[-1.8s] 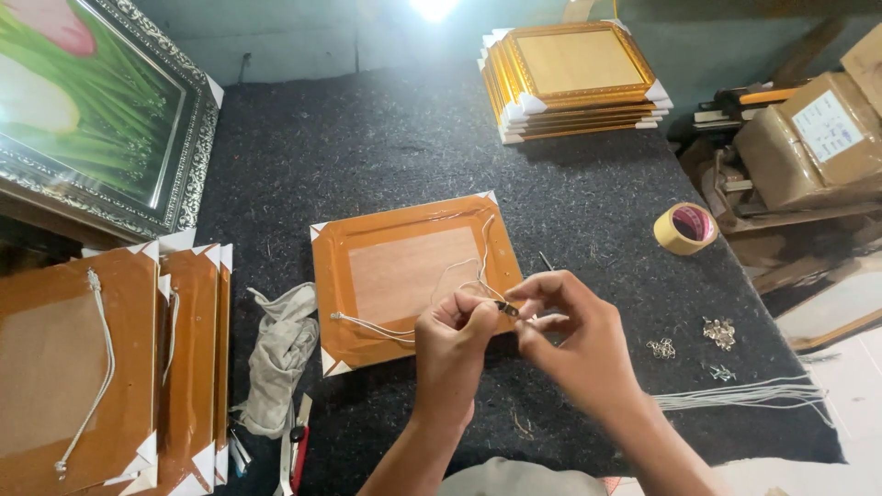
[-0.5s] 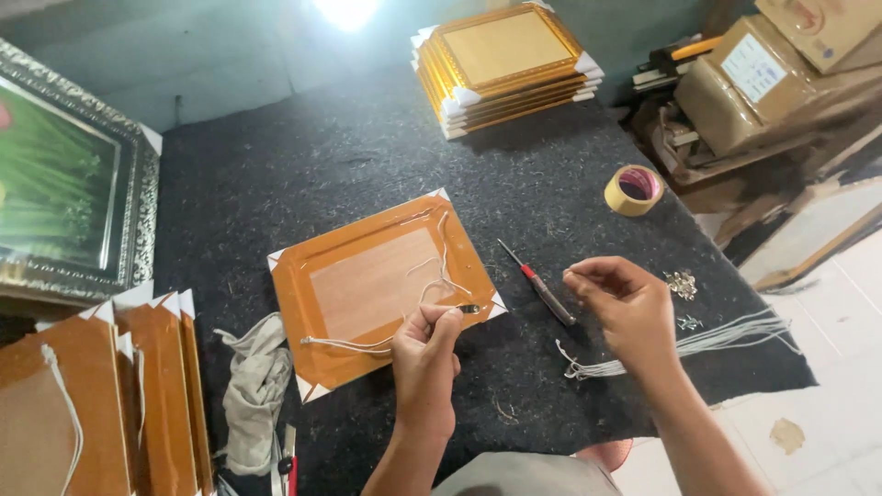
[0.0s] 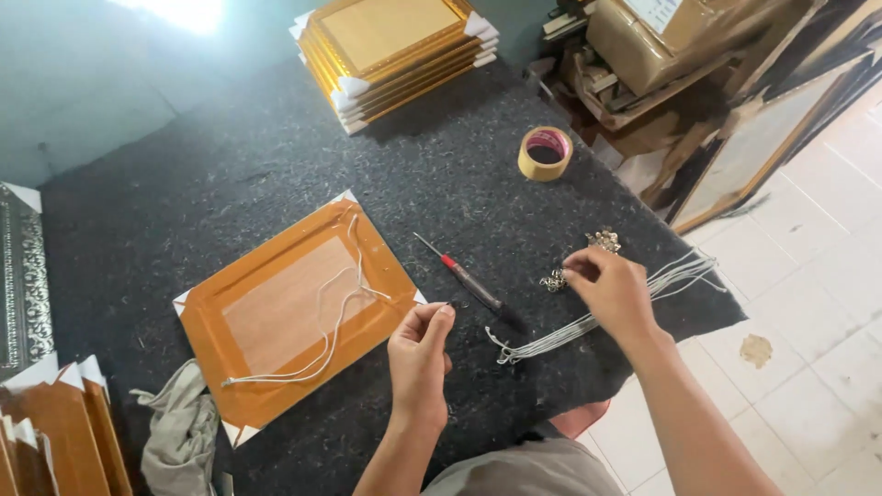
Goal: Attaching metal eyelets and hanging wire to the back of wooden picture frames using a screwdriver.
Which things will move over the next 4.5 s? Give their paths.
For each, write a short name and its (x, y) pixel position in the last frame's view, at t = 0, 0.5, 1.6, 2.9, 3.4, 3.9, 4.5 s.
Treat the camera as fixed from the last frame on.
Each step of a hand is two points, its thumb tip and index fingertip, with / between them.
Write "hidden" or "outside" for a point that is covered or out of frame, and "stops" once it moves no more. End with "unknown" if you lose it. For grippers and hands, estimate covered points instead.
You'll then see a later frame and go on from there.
wooden picture frame with brown taped back: (295, 311) (295, 311) (295, 311) (295, 311) (306, 301) (348, 284) (369, 276)
screwdriver with red collar: (464, 278) (464, 278) (464, 278) (460, 272) (443, 264) (453, 239) (469, 242)
small metal hanger plate: (444, 306) (476, 306) (578, 259) hidden hidden hidden hidden
left hand: (446, 308)/(449, 317) (470, 310)/(475, 317) (579, 253)/(576, 251) (423, 346)/(462, 345) (245, 409)/(229, 397) (262, 381)/(252, 363) (292, 377)/(267, 356)
right hand: (564, 274)/(564, 268) (579, 256)/(571, 252) (636, 229)/(625, 218) (461, 299)/(478, 281) (440, 275)/(440, 287) (438, 258)/(456, 267) (471, 259)/(480, 243)

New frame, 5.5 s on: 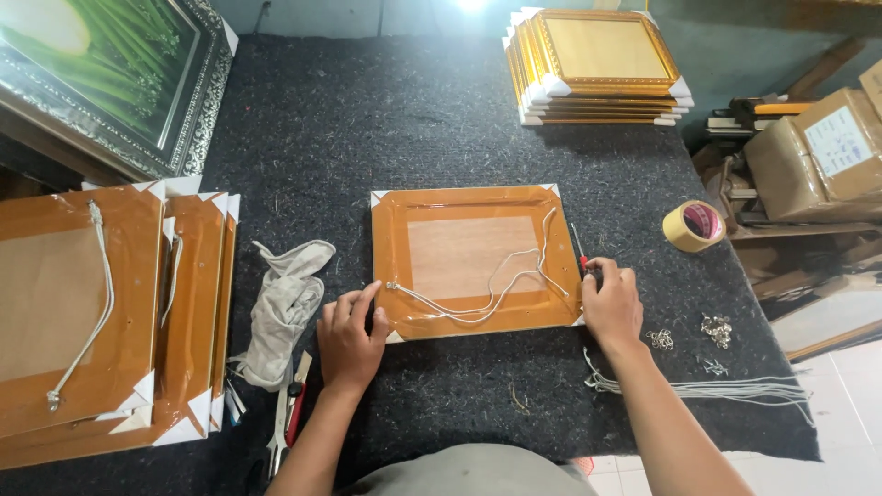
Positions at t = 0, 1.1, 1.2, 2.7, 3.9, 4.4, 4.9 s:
white hanging cord: (499, 296) (500, 278) (501, 278) (495, 274) (443, 198) (612, 301) (745, 380)
left hand: (379, 310)/(379, 284) (374, 309)/(384, 285) (375, 310)/(385, 286) (371, 310)/(381, 287) (332, 228)/(341, 243) (509, 310)/(515, 322) (678, 371)/(672, 373)
right hand: (589, 278)/(589, 269) (390, 290)/(402, 282) (392, 288)/(404, 284) (395, 272)/(401, 282) (609, 173)/(605, 186) (760, 307)/(759, 312) outside

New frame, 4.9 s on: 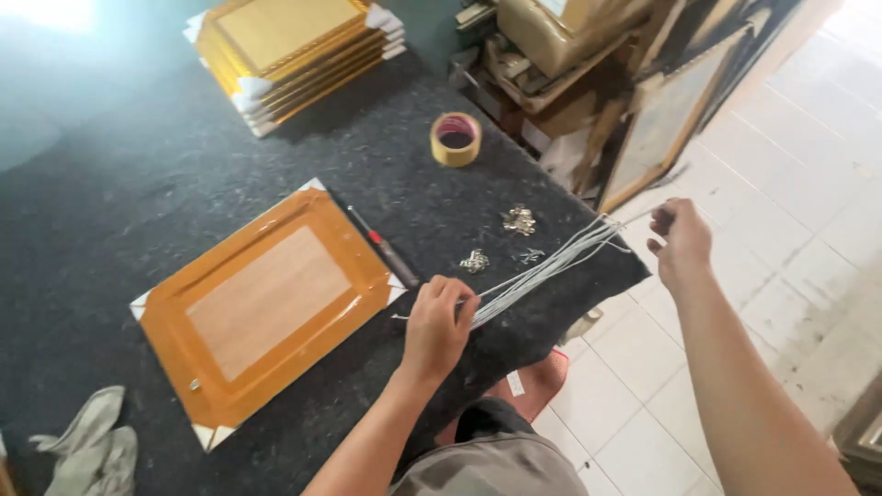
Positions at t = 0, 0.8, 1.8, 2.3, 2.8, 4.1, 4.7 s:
screwdriver with red collar: (384, 248) (384, 248) (394, 233) (405, 218) (403, 218) (263, 345) (259, 357)
left hand: (474, 300)/(470, 306) (487, 318)/(475, 291) (295, 385)/(257, 356) (322, 390)/(272, 358) (291, 397)/(243, 369) (188, 408)/(170, 395) (181, 411)/(170, 398)
right hand: (669, 207)/(667, 205) (664, 212)/(658, 199) (390, 264)/(384, 227) (390, 259)/(402, 240) (390, 249)/(396, 225) (266, 363)/(253, 346) (265, 371)/(248, 362)

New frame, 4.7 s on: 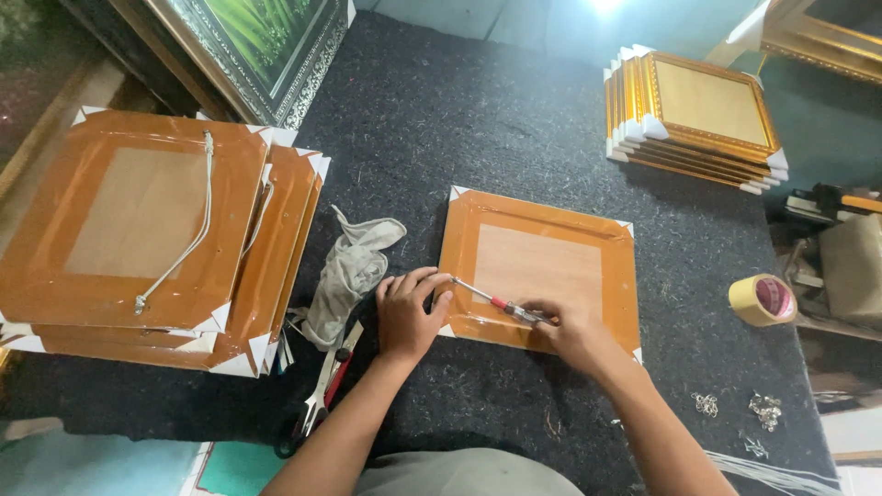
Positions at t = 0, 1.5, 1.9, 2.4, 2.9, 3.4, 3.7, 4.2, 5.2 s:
screwdriver with red collar: (506, 306) (489, 258) (484, 260) (504, 272) (489, 277) (517, 279) (517, 278) (511, 273) (486, 252)
right hand: (529, 328)/(516, 307) (500, 245)/(501, 250) (512, 241)/(483, 248) (530, 278)/(526, 265) (503, 291)/(501, 270) (537, 278)/(536, 277) (539, 279)/(540, 272) (530, 280)/(527, 264) (475, 232)/(480, 213)

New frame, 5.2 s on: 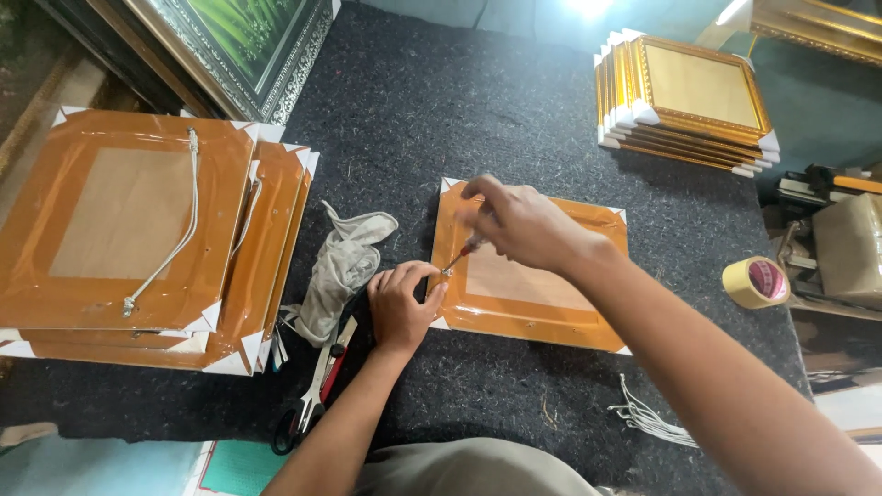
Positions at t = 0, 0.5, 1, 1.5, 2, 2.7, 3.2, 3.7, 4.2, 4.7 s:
right hand: (462, 224)/(467, 205) (475, 237)/(486, 235) (466, 214)/(498, 222) (492, 246)/(482, 243) (477, 232)/(491, 221) (494, 245)/(459, 206) (487, 244)/(479, 225) (482, 235)/(484, 191) (476, 239)/(468, 214) (480, 245)/(474, 178)

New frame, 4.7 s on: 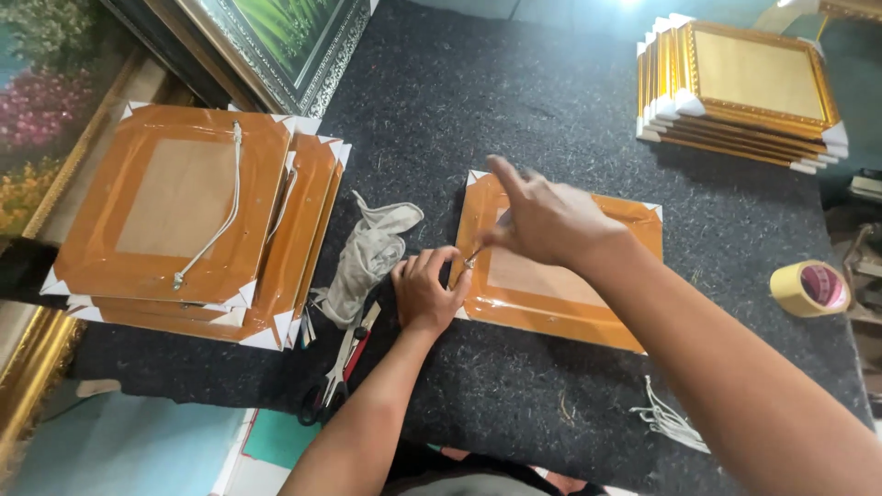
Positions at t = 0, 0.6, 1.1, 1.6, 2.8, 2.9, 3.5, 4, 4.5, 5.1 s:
screwdriver with red collar: (485, 244) (483, 241) (492, 235) (504, 244) (502, 250) (504, 253) (549, 273) (545, 263) (560, 271) (560, 271)
small metal screw: (467, 263) (463, 262) (460, 263) (460, 263) (458, 267) (459, 267) (479, 270) (479, 270) (483, 271) hidden
left hand: (465, 275)/(455, 257) (463, 273)/(452, 250) (461, 274)/(450, 251) (460, 277)/(454, 257) (460, 276)/(458, 265) (461, 276)/(457, 265) (461, 275)/(457, 265) (460, 276)/(457, 264) (461, 274)/(458, 263) (447, 285)/(448, 273)
right hand: (495, 238)/(493, 172) (515, 232)/(481, 235) (502, 227)/(498, 204) (509, 228)/(529, 220) (502, 250)/(509, 220) (509, 249)/(518, 235) (546, 285)/(549, 272) (531, 274)/(530, 249) (490, 270)/(497, 268) (674, 346)/(670, 344)

